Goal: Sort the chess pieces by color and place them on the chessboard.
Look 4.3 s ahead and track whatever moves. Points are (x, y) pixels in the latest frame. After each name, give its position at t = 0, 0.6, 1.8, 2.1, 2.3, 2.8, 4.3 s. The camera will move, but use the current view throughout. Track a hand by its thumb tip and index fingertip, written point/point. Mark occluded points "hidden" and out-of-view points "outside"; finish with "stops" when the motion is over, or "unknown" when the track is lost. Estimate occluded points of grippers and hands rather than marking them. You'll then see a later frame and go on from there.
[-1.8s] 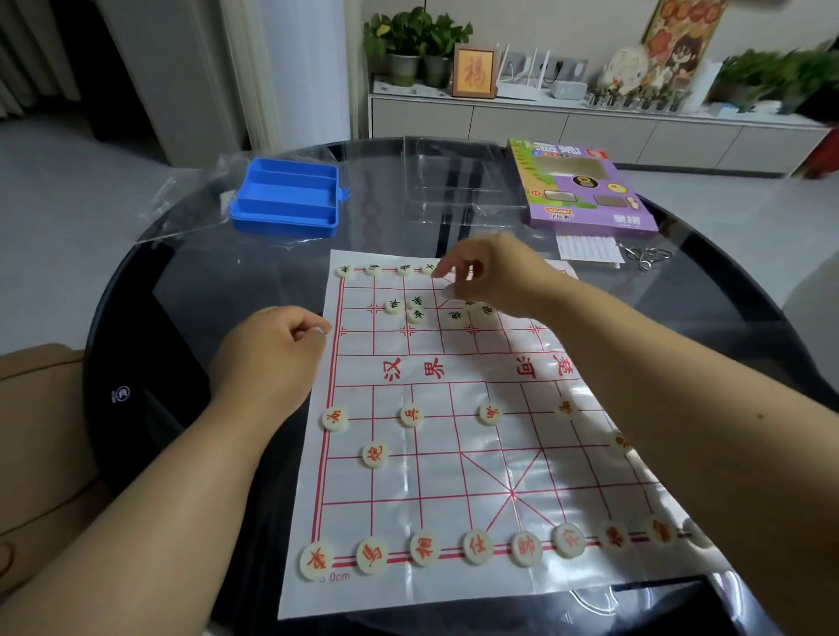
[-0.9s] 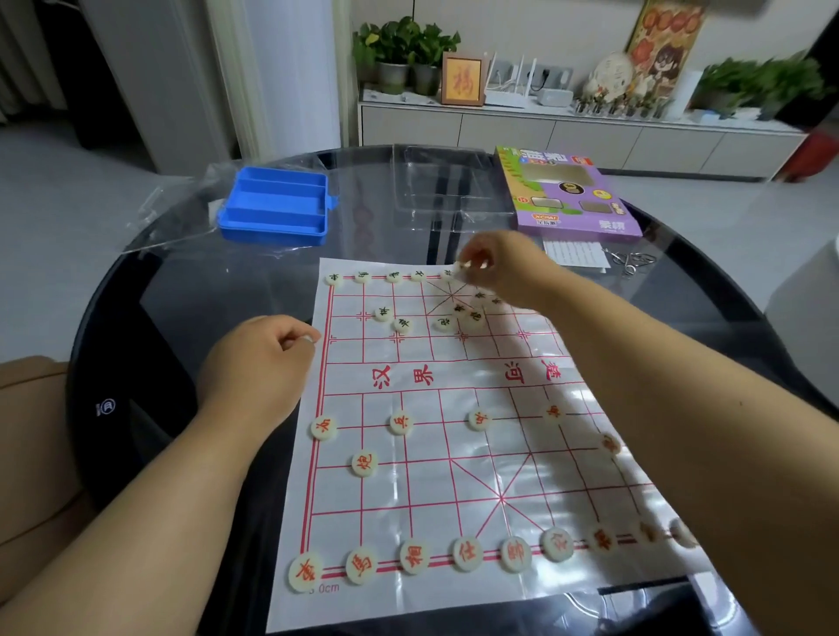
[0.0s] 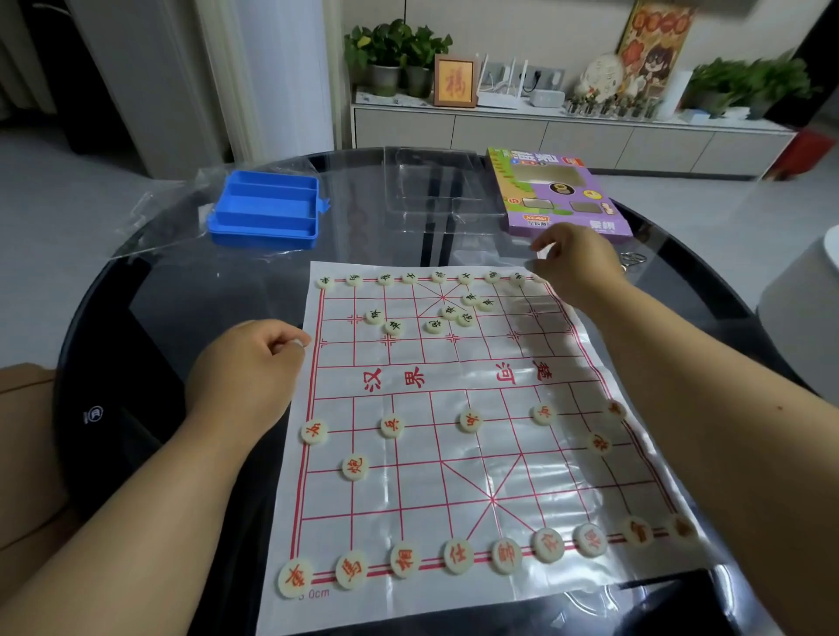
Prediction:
round chess piece with black character: (375, 316) (375, 316) (375, 316) (375, 316) (375, 316) hidden (319, 340)
round chess piece with black character: (435, 325) (435, 325) (435, 325) (435, 325) (428, 317) (347, 313) hidden
round chess piece with black character: (465, 317) (467, 316) hidden hidden hidden (526, 313) (526, 313)
right hand: (528, 260)/(533, 246) (466, 319)/(464, 310) (468, 312)/(464, 296) (443, 329)/(433, 316) (432, 320)/(425, 310) (350, 317)/(345, 303) (317, 345)/(316, 327)

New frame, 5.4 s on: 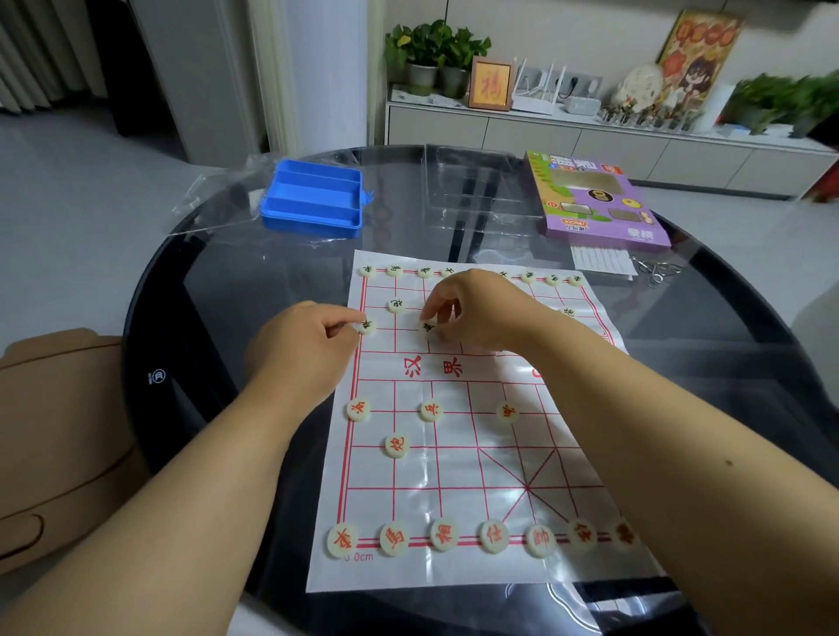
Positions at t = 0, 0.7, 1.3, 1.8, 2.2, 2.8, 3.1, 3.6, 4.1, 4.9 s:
round chess piece with black character: hidden (488, 307) (489, 332) stops
round chess piece with black character: (508, 297) (508, 297) (508, 297) (508, 297) (508, 297) (508, 297) (513, 289) (610, 326) (612, 333) hidden
round chess piece with black character: hidden hidden hidden (524, 301) (551, 327) stops
left hand: (352, 315)/(358, 307) (347, 313)/(348, 311) (345, 314)/(350, 315) (345, 313)/(348, 316) (344, 313)/(347, 322) (345, 314)/(348, 320) (342, 313)/(347, 319) (339, 314)/(348, 322) (337, 311)/(345, 320) (309, 269)/(318, 257)
right hand: (430, 327)/(419, 313) (489, 311)/(483, 298) (504, 313)/(492, 290) (521, 303)/(524, 296) (548, 333)/(542, 320) (510, 290)/(515, 277) (511, 291)/(513, 282) (610, 328)/(602, 321) (607, 339)/(601, 327) (515, 292)/(518, 280)

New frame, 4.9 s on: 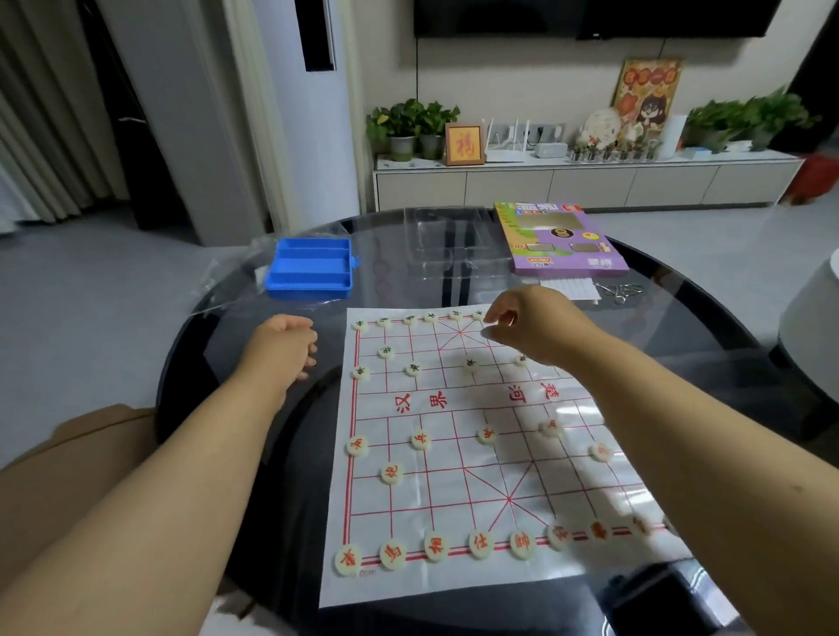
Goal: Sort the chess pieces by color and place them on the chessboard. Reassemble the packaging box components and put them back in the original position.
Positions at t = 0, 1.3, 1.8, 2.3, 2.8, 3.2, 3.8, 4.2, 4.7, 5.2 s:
blue plastic case with clear lid: (311, 266) (283, 192) (395, 191) (465, 252) (478, 305) (468, 341) (489, 354) (480, 342) (474, 280) (455, 241)
left hand: (307, 329)/(315, 318) (278, 225)/(268, 229) (384, 261)/(368, 247) (300, 293)/(339, 282) (320, 296)/(378, 252) (406, 374)/(406, 327) (418, 374)/(435, 361) (410, 351)/(433, 311) (414, 284)/(421, 270) (412, 239)/(417, 238)
right hand: (482, 327)/(486, 317) (381, 272)/(386, 289) (450, 206)/(415, 223) (544, 268)/(503, 273) (577, 297)/(535, 312) (584, 311)/(512, 322) (568, 293)/(525, 307) (550, 316)/(528, 318) (525, 260)/(519, 273) (550, 248)/(538, 261)

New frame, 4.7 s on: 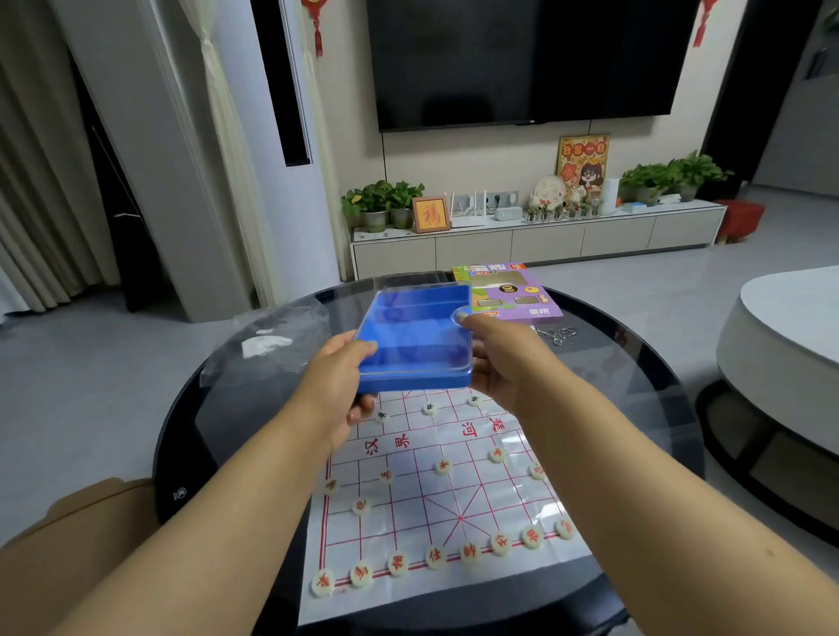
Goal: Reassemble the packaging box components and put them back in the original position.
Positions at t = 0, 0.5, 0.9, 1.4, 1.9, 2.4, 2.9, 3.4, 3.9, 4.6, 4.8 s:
blue plastic case with clear lid: (416, 337) (406, 306) (414, 311) (419, 321) (418, 320) (370, 295) (363, 294) (372, 288) (391, 294) stops
clear plastic packaging tray: (413, 281) (413, 281) (413, 281) (413, 281) (413, 281) (413, 281) (413, 281) (413, 281) (413, 281) (391, 273) (390, 270)
white instruction sheet: (514, 337) (514, 337) (514, 337) (508, 336) (510, 328) (460, 292) (422, 294) (413, 307) (404, 316) hidden hidden
left hand: (368, 344)/(374, 333) (371, 307)/(376, 306) (381, 312)/(385, 313) (385, 322)/(389, 321) (385, 319)/(390, 322) (339, 298)/(343, 301) (334, 295)/(336, 299) (343, 289)/(347, 290) (363, 290)/(364, 294) (368, 309)/(353, 309) (368, 298)/(363, 310)
right hand: (450, 319)/(451, 328) (485, 305)/(478, 316) (516, 330)/(533, 337) (519, 342)/(538, 341) (543, 330)/(537, 328) (479, 290)/(478, 291) (437, 289)/(433, 288) (434, 305)/(432, 300) (435, 298)/(441, 287) (423, 325)/(426, 329) (428, 312)/(425, 313)

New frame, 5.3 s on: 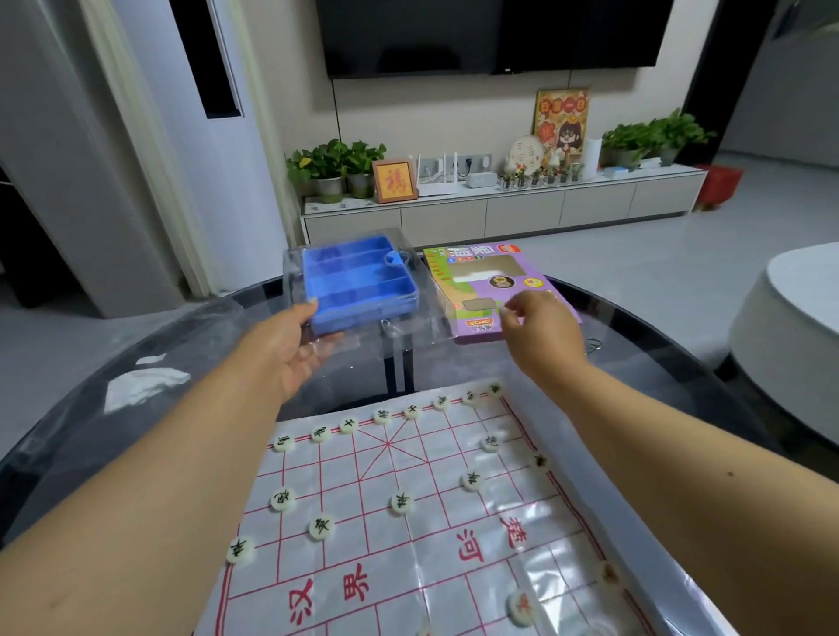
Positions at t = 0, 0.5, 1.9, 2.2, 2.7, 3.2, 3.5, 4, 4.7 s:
blue plastic case with clear lid: (358, 281) (383, 286) (398, 304) (392, 305) (388, 303) (424, 295) (447, 289) (482, 282) (566, 281)
clear plastic packaging tray: (367, 302) (422, 312) (446, 347) (437, 350) (421, 360) (468, 348) (512, 342) (563, 319) (626, 306)
metal wire puzzle: hidden hidden (454, 348) (451, 350) (464, 350) (464, 326) (487, 331) (519, 316) (590, 323)
metal wire puzzle: (594, 345) hidden hidden (572, 341) (411, 296) (403, 360) (428, 356) (458, 346) (545, 334)
left hand: (321, 305)/(327, 311) (344, 311)/(350, 319) (364, 329)/(365, 337) (359, 330)/(361, 338) (375, 326)/(378, 333) (391, 320)/(394, 325) (414, 313)/(415, 317) (447, 304)/(452, 311) (432, 291)/(457, 321)
right hand: (508, 305)/(510, 312) (565, 357)/(556, 360) (591, 364)/(596, 348) (582, 345)/(584, 341) (431, 287)/(415, 287) (484, 314)/(491, 292) (512, 308)/(596, 300) (532, 312)/(520, 317) (604, 301)/(595, 305)

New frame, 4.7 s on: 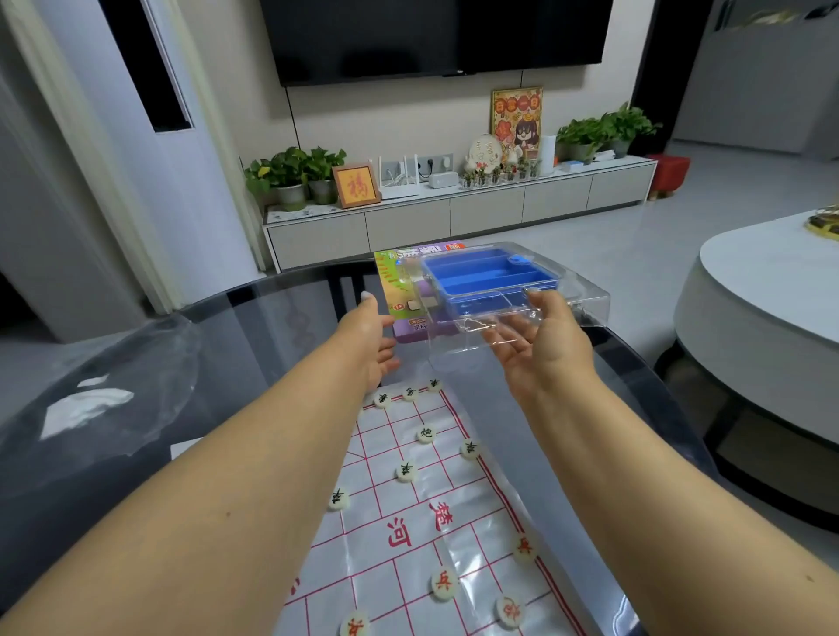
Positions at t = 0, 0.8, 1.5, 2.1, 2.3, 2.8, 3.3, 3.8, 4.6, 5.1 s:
blue plastic case with clear lid: (485, 277) (472, 274) (373, 290) (358, 327) (364, 335) (377, 345) (395, 333) (363, 337) (365, 356) (347, 340)
clear plastic packaging tray: (498, 299) (488, 296) (399, 306) (383, 338) (389, 346) (397, 355) (413, 344) (386, 359) (377, 369) (345, 351)
purple cardboard game box: (419, 288) (417, 289) (305, 336) (281, 301) (290, 293) (296, 298) (302, 302) (304, 302) (333, 318) (345, 319)
metal wire puzzle: (527, 315) (519, 310) (473, 313) (484, 321) (488, 326) (484, 336) (486, 334) (437, 351) (406, 361) (380, 335)
metal wire puzzle: (476, 328) (471, 329) (447, 355) (480, 371) (487, 374) (478, 379) (456, 371) (402, 390) (350, 396) (316, 356)
left hand: (368, 294)/(398, 321) (388, 309)/(400, 320) (262, 348)/(232, 381) (231, 337)/(249, 323) (243, 322)/(271, 317) (256, 356)/(279, 313) (260, 364)/(291, 321) (268, 370)/(290, 325) (290, 340)/(304, 338) (271, 332)/(291, 325)
right hand: (519, 294)/(514, 298) (515, 296)/(510, 294) (473, 298)/(448, 297) (489, 305)/(464, 316) (492, 311)/(471, 325) (488, 320)/(464, 333) (484, 325)/(468, 334) (434, 332)/(406, 356) (410, 360)/(450, 293) (400, 332)/(415, 310)

